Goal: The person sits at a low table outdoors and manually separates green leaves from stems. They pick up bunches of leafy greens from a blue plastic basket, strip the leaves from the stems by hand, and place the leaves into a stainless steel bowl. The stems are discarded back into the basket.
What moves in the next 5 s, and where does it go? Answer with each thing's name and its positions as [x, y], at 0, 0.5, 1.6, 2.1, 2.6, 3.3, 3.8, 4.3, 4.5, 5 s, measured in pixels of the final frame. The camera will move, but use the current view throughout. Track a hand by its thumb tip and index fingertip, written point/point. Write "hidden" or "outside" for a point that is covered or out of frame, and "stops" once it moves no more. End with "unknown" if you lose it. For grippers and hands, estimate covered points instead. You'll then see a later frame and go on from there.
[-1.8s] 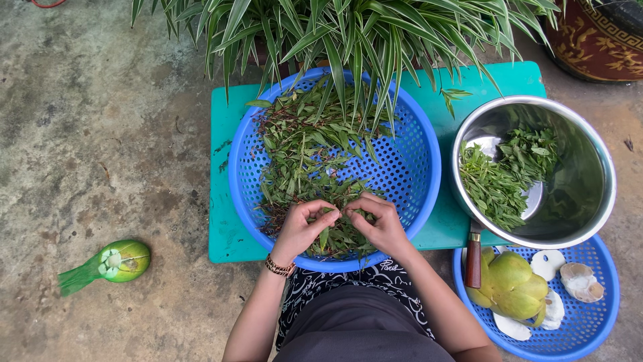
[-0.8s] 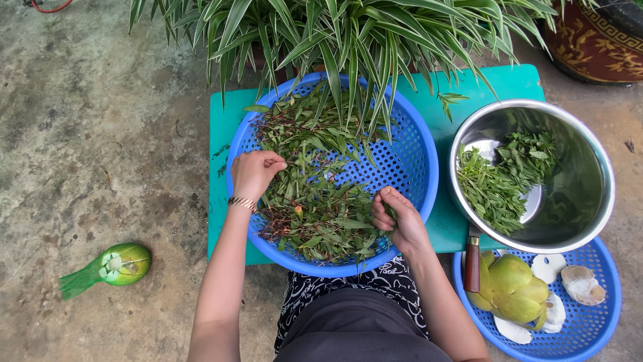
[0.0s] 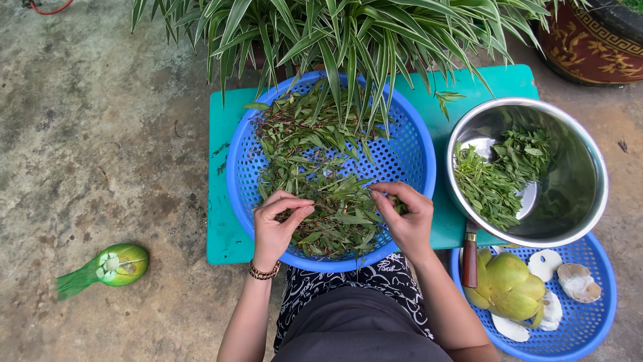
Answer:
handful of green leaves: [398, 205] [380, 215] [403, 198] [391, 209] [377, 203] [379, 200] [368, 208] [358, 215] [354, 218] [349, 226]
leafy herb sprig: hidden hidden hidden [289, 164] [316, 181] [334, 192] [331, 206] [335, 210] [332, 217] [334, 210]
left hand: [311, 208]/[310, 202] [314, 216]/[314, 211] [268, 177]/[270, 173] [281, 166]/[281, 159] [302, 185]/[308, 179] [322, 200]/[329, 192] [327, 204]/[334, 176] [328, 221]/[325, 196] [327, 210]/[326, 205] [328, 207]/[325, 208]
right hand: [373, 195]/[373, 188] [352, 206]/[349, 194] [400, 173]/[392, 178] [386, 187]/[383, 193] [361, 196]/[360, 197] [370, 178]/[366, 187] [349, 222]/[331, 206] [346, 215]/[342, 203] [336, 221]/[332, 216] [340, 216]/[336, 219]

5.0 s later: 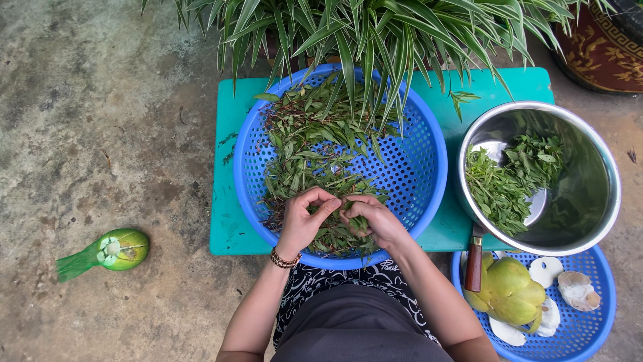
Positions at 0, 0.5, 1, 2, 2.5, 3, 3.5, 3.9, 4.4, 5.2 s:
handful of green leaves: [358, 223] [359, 212] [381, 237] [364, 217] [361, 227] [496, 158] hidden hidden hidden hidden
leafy herb sprig: [344, 206] [336, 200] [335, 174] [351, 197] hidden hidden hidden hidden hidden hidden
leafy herb sprig: hidden hidden hidden hidden hidden hidden hidden hidden [304, 149] [330, 179]
left hand: [338, 202]/[335, 203] [332, 190]/[326, 194] [327, 165]/[321, 173] [345, 194]/[346, 195] [341, 183]/[341, 185] [357, 209]/[352, 190] [367, 217]/[366, 200] [371, 220]/[370, 203] [289, 150]/[288, 149] [318, 194]/[314, 191]
right hand: [349, 212]/[345, 215] [341, 210]/[343, 216] [363, 232]/[366, 231] [355, 207]/[345, 204] [351, 213]/[356, 221] [499, 146]/[488, 152] [532, 148]/[551, 125] [528, 153]/[520, 141] [466, 149]/[458, 143] [371, 188]/[370, 180]

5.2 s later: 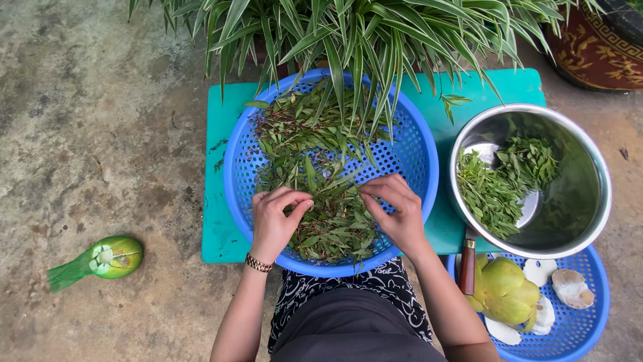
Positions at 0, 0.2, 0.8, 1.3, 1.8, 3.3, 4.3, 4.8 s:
leafy herb sprig: [323, 188] [333, 196] [346, 198] [352, 196] [341, 188] [342, 209] [335, 230] [379, 202]
handful of green leaves: hidden hidden hidden hidden [416, 181] [367, 205] [346, 234] [385, 204]
left hand: [312, 203]/[307, 200] [321, 212]/[317, 210] [330, 220]/[328, 220] [333, 219]/[333, 216] [325, 214]/[325, 210] [324, 223]/[320, 221] [327, 230]/[322, 227] [333, 233]/[328, 231]
right hand: [364, 198]/[363, 190] [350, 203]/[353, 191] [379, 188]/[374, 191] [347, 216]/[344, 205] [404, 182]/[400, 179] [352, 207]/[347, 203] [340, 241]/[332, 225] [372, 203]/[369, 201]

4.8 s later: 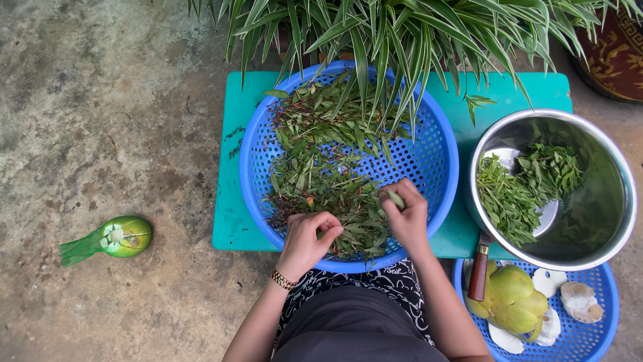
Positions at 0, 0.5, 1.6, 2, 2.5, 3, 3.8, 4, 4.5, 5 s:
leafy herb sprig: [390, 198] [351, 193] [359, 198] [361, 197] hidden hidden hidden hidden hidden hidden
handful of green leaves: [396, 200] [363, 198] [363, 207] [366, 206] [380, 202] [383, 201] hidden hidden hidden [387, 213]
leafy herb sprig: hidden hidden hidden hidden hidden hidden [349, 193] [344, 200] [335, 219] [336, 223]
left hand: [342, 227]/[337, 224] [341, 207]/[338, 194] [356, 193]/[350, 183] [364, 199]/[354, 188] [331, 195]/[326, 185] [272, 158]/[274, 156] [334, 200]/[337, 197] [337, 208]/[337, 206] [331, 223]/[330, 224] [332, 224]/[328, 227]
right hand: [382, 198]/[380, 196] [352, 200]/[348, 198] [368, 186]/[351, 182] [382, 178]/[349, 173] [376, 184]/[360, 187] [376, 190]/[361, 190] [357, 206]/[352, 191] [351, 210]/[345, 198] [346, 231]/[340, 219] [376, 195]/[373, 199]

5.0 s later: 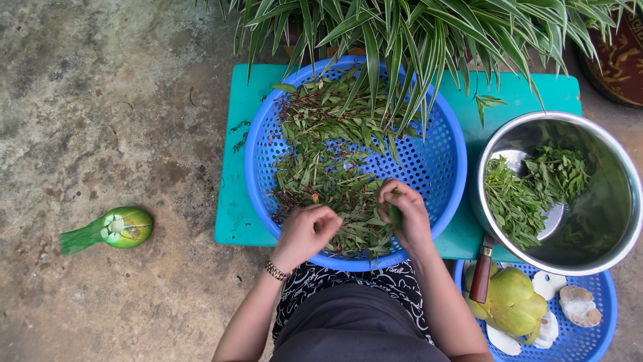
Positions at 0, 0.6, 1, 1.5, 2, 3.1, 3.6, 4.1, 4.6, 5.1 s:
handful of green leaves: [394, 213] [388, 203] [387, 206] [379, 208] [373, 207] [398, 215] [398, 210] [396, 201] [412, 197] [543, 221]
leafy herb sprig: hidden hidden hidden [342, 180] [349, 193] [347, 221] hidden hidden hidden hidden
leafy herb sprig: hidden hidden hidden hidden hidden hidden [295, 164] [314, 171] [380, 193] [340, 176]
left hand: [338, 223]/[333, 225] [288, 162]/[285, 155] [282, 161]/[284, 158] [323, 176]/[325, 171] [338, 186]/[345, 180] [348, 228]/[339, 216] [287, 165]/[284, 159] [304, 169]/[306, 162] [362, 196]/[372, 188] [325, 181]/[327, 170]
right hand: [384, 195]/[380, 199] [379, 201]/[372, 201] [375, 202]/[373, 205] [360, 206]/[355, 206] [355, 205]/[351, 201] [397, 188]/[396, 202] [392, 193]/[381, 200] [381, 196]/[377, 199] [392, 192]/[390, 191] [529, 201]/[529, 197]

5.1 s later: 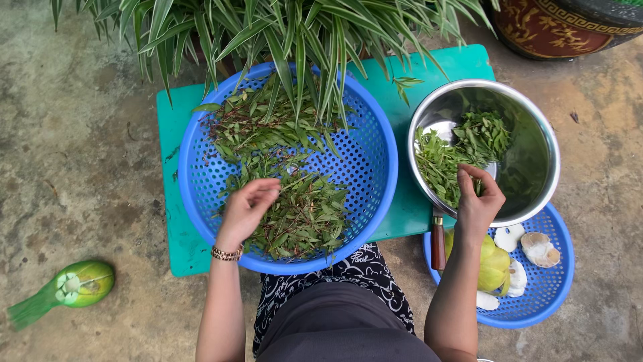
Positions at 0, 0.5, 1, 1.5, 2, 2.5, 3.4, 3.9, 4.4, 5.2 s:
handful of green leaves: [477, 186] [415, 191] [382, 195] [376, 198] [376, 201] [376, 200] [331, 188] [326, 188] [326, 204] [343, 185]
leafy herb sprig: hidden hidden hidden hidden hidden [268, 170] [307, 192] [310, 197] [294, 178] hidden
left hand: [274, 193]/[276, 182] [251, 196]/[242, 183] [260, 221]/[271, 211] [243, 163]/[247, 160] [254, 169]/[256, 169] [253, 164]/[251, 161] [302, 191]/[302, 186] [306, 189]/[306, 187] [289, 178]/[290, 179] [284, 188]/[287, 187]
right hand: [462, 171]/[461, 167] [395, 182]/[394, 177] [365, 189]/[363, 186] [360, 192]/[358, 188] [361, 195]/[359, 190] [359, 195]/[357, 191] [315, 191]/[313, 191] [315, 194]/[313, 195] [317, 196]/[312, 201] [331, 180]/[321, 184]

